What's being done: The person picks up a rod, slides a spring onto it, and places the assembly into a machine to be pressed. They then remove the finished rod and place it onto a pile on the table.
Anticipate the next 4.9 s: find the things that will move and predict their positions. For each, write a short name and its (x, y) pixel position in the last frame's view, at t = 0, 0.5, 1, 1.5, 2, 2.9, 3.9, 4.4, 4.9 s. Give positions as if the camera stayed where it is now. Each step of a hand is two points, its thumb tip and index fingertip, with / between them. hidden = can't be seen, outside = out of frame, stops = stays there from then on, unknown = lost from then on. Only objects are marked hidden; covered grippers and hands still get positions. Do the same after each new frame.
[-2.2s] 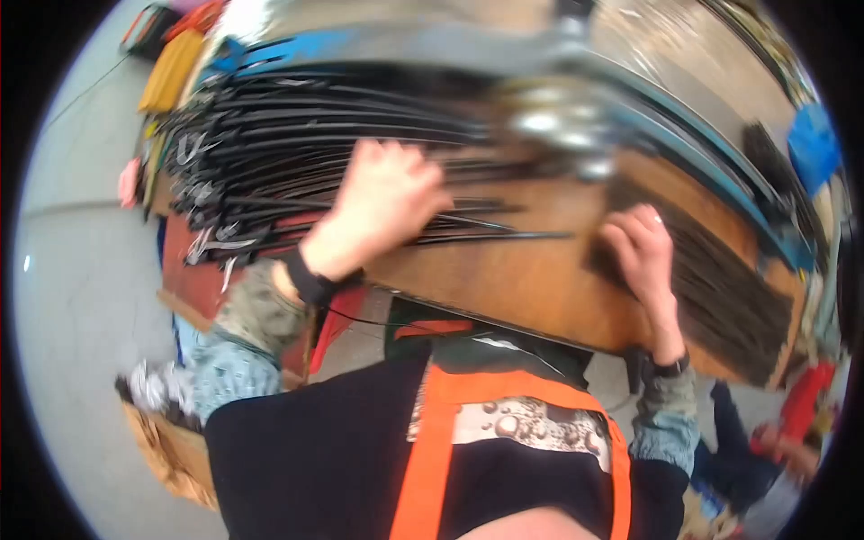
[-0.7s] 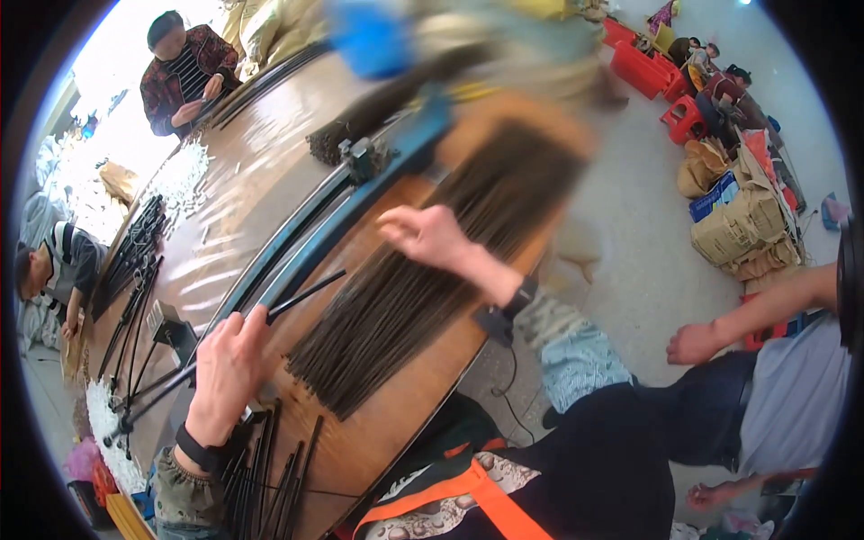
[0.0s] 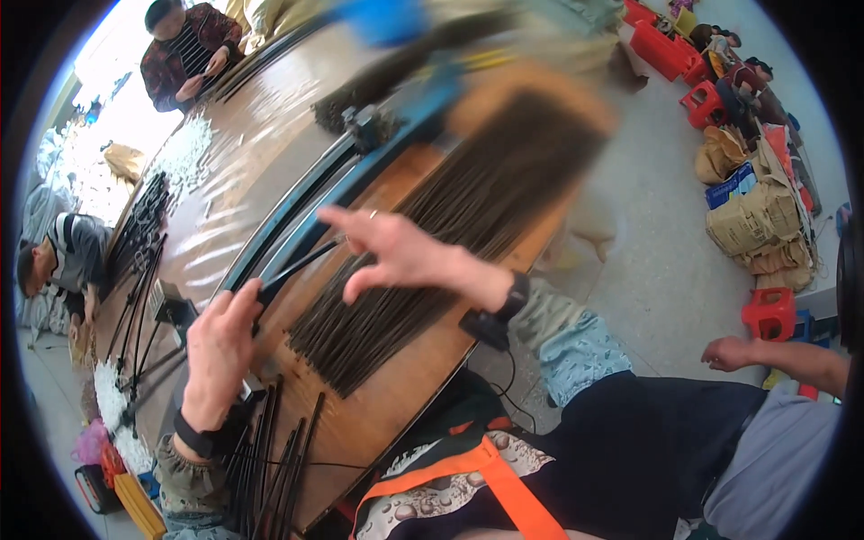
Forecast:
black rod with end fitting: (223, 317) (197, 373) (130, 426) (154, 459) (162, 410) (167, 406) (166, 393) hidden hidden
black rod with end fitting: (297, 479) (297, 479) (297, 479) (297, 479) (297, 479) (297, 479) (297, 479) (299, 499) (306, 493)
long thin coil spring: (371, 223) (310, 277) (123, 311) (129, 351) hidden hidden hidden hidden hidden
long thin coil spring: hidden hidden hidden hidden hidden hidden hidden (367, 308) (384, 313)
left hand: (252, 310)/(257, 285) (216, 370)/(217, 346) (137, 426)/(129, 419) (156, 454)/(150, 449) (189, 360)/(187, 359) (195, 350)/(194, 352) (190, 343)/(188, 345) (303, 450)/(299, 451) (324, 445)/(317, 432)
right hand: (339, 259)/(335, 240) (292, 302)/(277, 283) (190, 323)/(187, 315) (197, 344)/(196, 336) (283, 211)/(284, 209) (278, 262)/(257, 261) (283, 312)/(282, 299) (333, 339)/(333, 332) (340, 363)/(335, 351)

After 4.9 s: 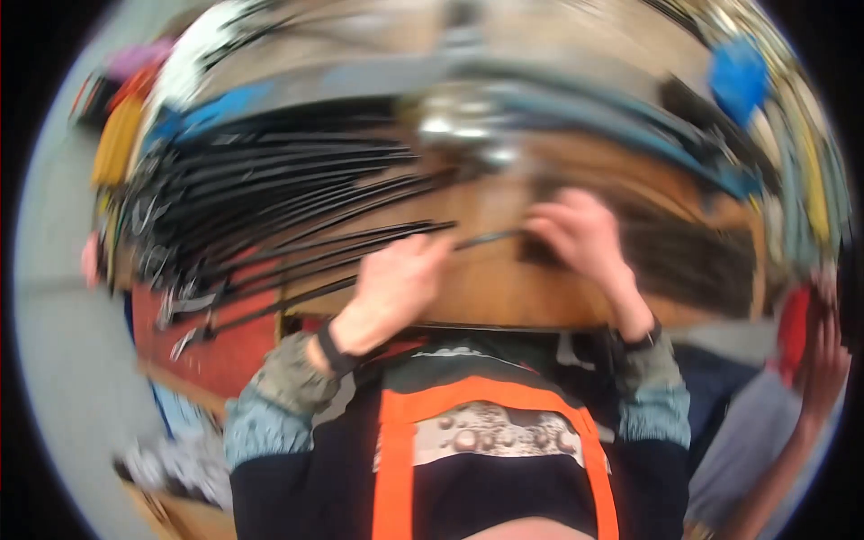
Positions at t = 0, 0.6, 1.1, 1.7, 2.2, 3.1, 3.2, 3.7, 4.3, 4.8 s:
black rod with end fitting: (359, 279) (383, 245) (465, 106) (466, 145) (391, 163) (351, 192) (357, 189) (343, 214) (295, 43) (222, 94)
long thin coil spring: (621, 243) (661, 251) (662, 213) (656, 230) (637, 219) (634, 235) (637, 232) (599, 228) outside outside
left hand: (438, 261)/(447, 244) (463, 254)/(471, 242) (533, 137)/(564, 132) (505, 163)/(542, 152) (416, 169)/(449, 145) (374, 192)/(385, 176) (380, 191)/(389, 177) (387, 216)/(403, 202) (286, 58)/(291, 35) (221, 104)/(219, 88)
right hand: (540, 224)/(543, 212) (537, 247)/(543, 221) (640, 188)/(655, 170) (613, 180)/(629, 163) (553, 171)/(574, 142) (530, 188)/(538, 185) (532, 198)/(541, 192) (514, 215)/(519, 191) (581, 107)/(585, 94) (459, 33)/(459, 28)

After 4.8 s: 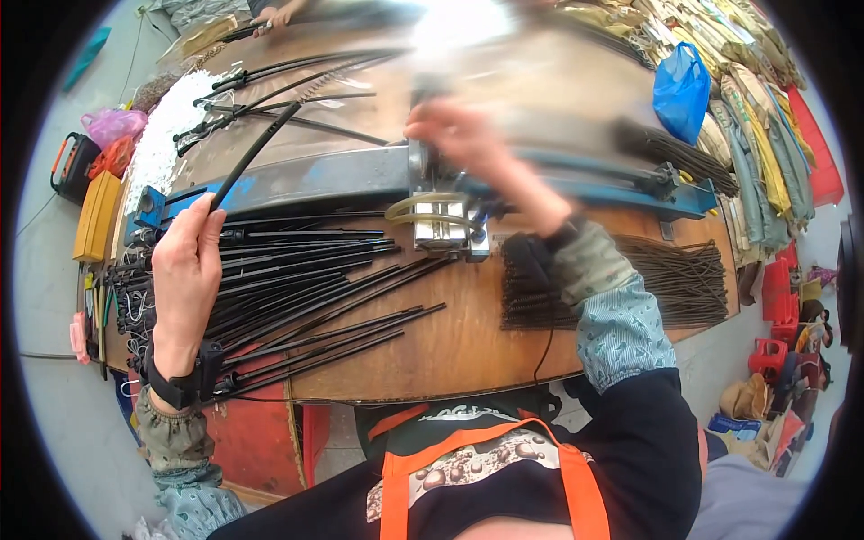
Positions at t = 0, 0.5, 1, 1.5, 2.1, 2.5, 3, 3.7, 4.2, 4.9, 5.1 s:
black rod with end fitting: (215, 204) (226, 188) (279, 174) (287, 162) (305, 157) (329, 152) (290, 147) (331, 124) stops
long thin coil spring: (340, 70) (349, 92) hidden hidden hidden hidden hidden hidden hidden hidden hidden
left hand: (214, 213)/(209, 195) (238, 188)/(239, 171) (386, 155)/(372, 153) (398, 153)/(387, 148) (387, 153)/(384, 149) (377, 151)/(375, 144) (294, 151)/(312, 131) (405, 326)/(426, 312) (535, 280)/(564, 256) (527, 281)/(532, 272) (539, 267)/(542, 254)
right hand: (412, 129)/(411, 122) (481, 134)/(483, 135) (577, 158)/(581, 161) (576, 164)/(574, 156) (532, 229)/(534, 208) (500, 225)/(505, 205) (545, 243)/(560, 231) (535, 245)/(552, 231) (556, 270)/(552, 251) (569, 266)/(572, 266) (565, 265)/(571, 268)

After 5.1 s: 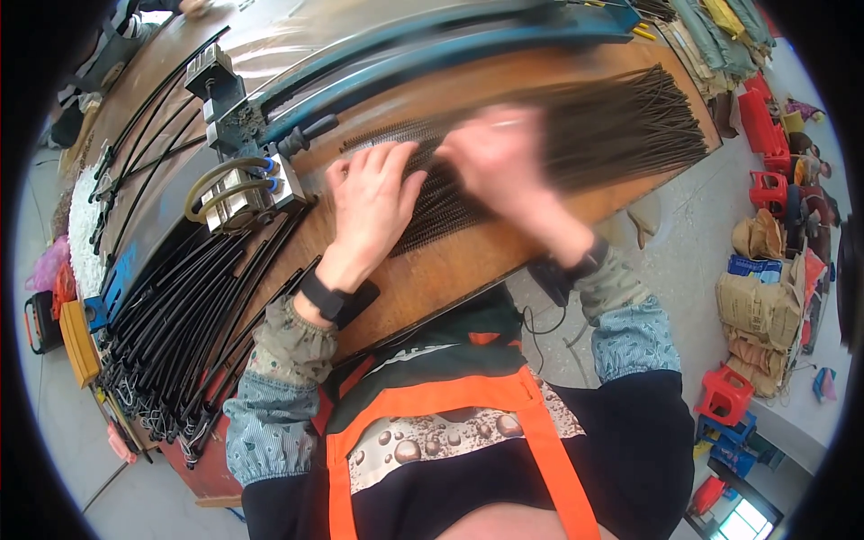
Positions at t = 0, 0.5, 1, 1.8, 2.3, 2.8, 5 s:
black rod with end fitting: (240, 375) (240, 375) (240, 375) (240, 375) (240, 375) (242, 370) (176, 249)
long thin coil spring: hidden hidden hidden hidden (524, 141) (482, 206) (410, 98)
left hand: (413, 168)/(410, 151) (439, 168)/(437, 144) (408, 193)/(419, 172) (408, 219)/(412, 199) (380, 167)/(381, 139) (292, 320)/(280, 304) (204, 240)/(210, 192)
right hand: (446, 150)/(456, 151) (453, 150)/(451, 136) (496, 132)/(504, 115) (494, 106)/(493, 89) (463, 159)/(460, 150) (377, 265)/(371, 250) (361, 147)/(352, 111)

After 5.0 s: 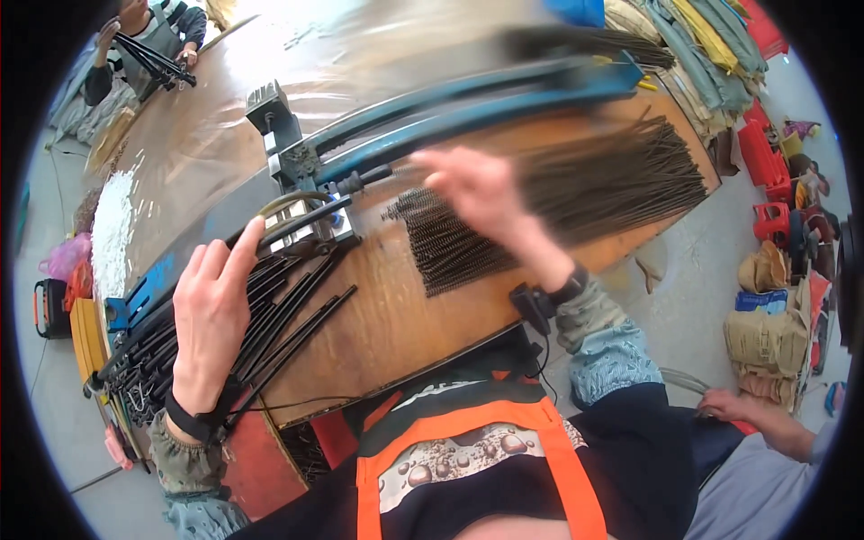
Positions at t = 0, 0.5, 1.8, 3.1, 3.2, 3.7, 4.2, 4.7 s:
black rod with end fitting: (220, 270) (174, 252) (187, 228) (198, 222) (194, 226) (172, 202) (201, 190) (201, 190)
black rod with end fitting: (279, 358) (279, 358) (279, 358) (279, 358) (279, 358) (279, 358) (286, 376) (319, 347)
long thin coil spring: (432, 165) (292, 126) hidden hidden hidden hidden hidden hidden
left hand: (254, 265)/(267, 224) (191, 249)/(189, 223) (224, 203)/(220, 196) (259, 172)/(252, 176) (254, 172)/(248, 176) (214, 189)/(209, 182) (331, 335)/(323, 327) (361, 313)/(364, 287)
right hand: (393, 202)/(387, 173) (395, 147)/(390, 130) (423, 88)/(423, 88) (401, 172)/(388, 156) (392, 176)/(383, 161) (455, 175)/(444, 167) (414, 254)/(411, 247) (415, 265)/(392, 251)

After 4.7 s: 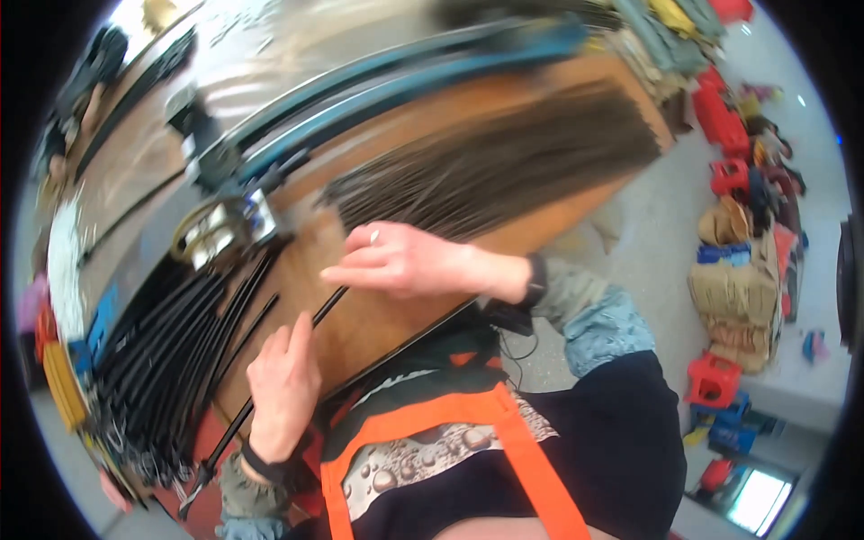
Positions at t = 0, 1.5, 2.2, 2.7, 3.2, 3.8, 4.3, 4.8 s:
black rod with end fitting: (274, 371) (174, 257) (85, 276) (97, 298) (107, 288) (121, 252) (134, 240) (141, 240)
long thin coil spring: (466, 216) (377, 170) (109, 102) (93, 171) (131, 155) hidden hidden hidden
left hand: (310, 337)/(310, 310) (208, 233)/(237, 182) (80, 304)/(66, 280) (90, 324)/(78, 308) (106, 283)/(99, 265) (176, 182)/(172, 181) stops
right hand: (362, 278)/(336, 268) (358, 165)/(350, 131) (208, 128)/(205, 116) (176, 165)/(177, 160) (251, 102)/(259, 101) (369, 54)/(377, 50) (350, 105)/(328, 87) (313, 169)/(311, 157)

